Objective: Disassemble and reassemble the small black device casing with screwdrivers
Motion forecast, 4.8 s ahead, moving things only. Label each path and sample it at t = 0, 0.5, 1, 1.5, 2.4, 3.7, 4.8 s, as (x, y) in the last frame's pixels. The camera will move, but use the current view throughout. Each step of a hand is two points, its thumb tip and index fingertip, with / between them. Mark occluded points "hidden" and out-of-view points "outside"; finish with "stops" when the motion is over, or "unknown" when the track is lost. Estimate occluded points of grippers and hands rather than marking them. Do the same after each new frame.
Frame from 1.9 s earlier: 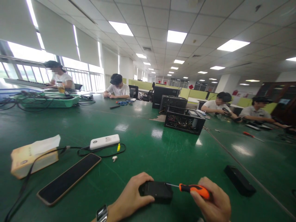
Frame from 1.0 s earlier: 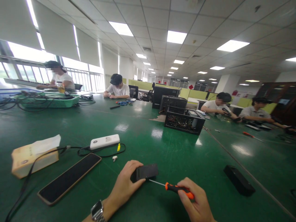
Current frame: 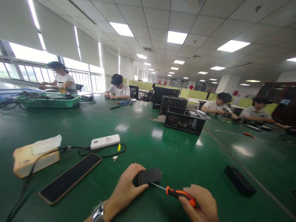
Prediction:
small black device casing: (148, 178) (148, 177) (147, 176) (147, 176) (148, 180) (153, 202) (155, 202)
flat black casing cover: (150, 176) (150, 175) (148, 173) (149, 173) (151, 174) (155, 195) (157, 195)
orange and black screwdriver: (176, 193) (175, 187) (181, 173) (182, 170) stops
clear-handled tester screwdriver: hidden hidden hidden outside outside (190, 213) (177, 206)
left hand: (145, 184)/(146, 173) (145, 183)/(146, 173) (144, 181)/(144, 171) (144, 180)/(144, 171) (145, 184)/(144, 173) (148, 206)/(151, 189) (151, 208)/(152, 192)
right hand: (183, 197)/(183, 192) (185, 191)/(182, 186) (187, 179)/(189, 179) outside outside (205, 221)/(193, 215) (180, 203)/(180, 213)

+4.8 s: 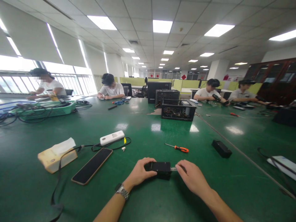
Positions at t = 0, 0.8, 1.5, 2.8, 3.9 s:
small black device casing: (160, 170) (159, 169) (159, 170) (159, 170) (151, 164)
flat black casing cover: (161, 166) (160, 137) (154, 139) (153, 150) hidden
clear-handled tester screwdriver: (175, 169) (168, 170) (185, 168) stops
left hand: (157, 174)/(157, 164) (157, 173)/(157, 165) (157, 172)/(156, 165) (155, 177)/(156, 161) (144, 155)/(144, 152)
right hand: (177, 166)/(177, 173) (173, 172)/(174, 181) (173, 150)/(174, 146) (155, 151)/(156, 147) (148, 174)/(149, 162)

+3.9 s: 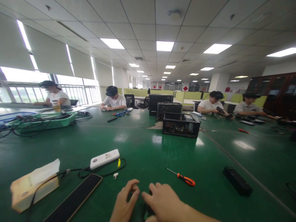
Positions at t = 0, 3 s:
small black device casing: (147, 211) outside
white paper tissue: (45, 172) (101, 137)
left hand: (139, 191)/(140, 185) (93, 131)/(95, 131)
right hand: outside/(146, 200) (207, 173)/(210, 158)

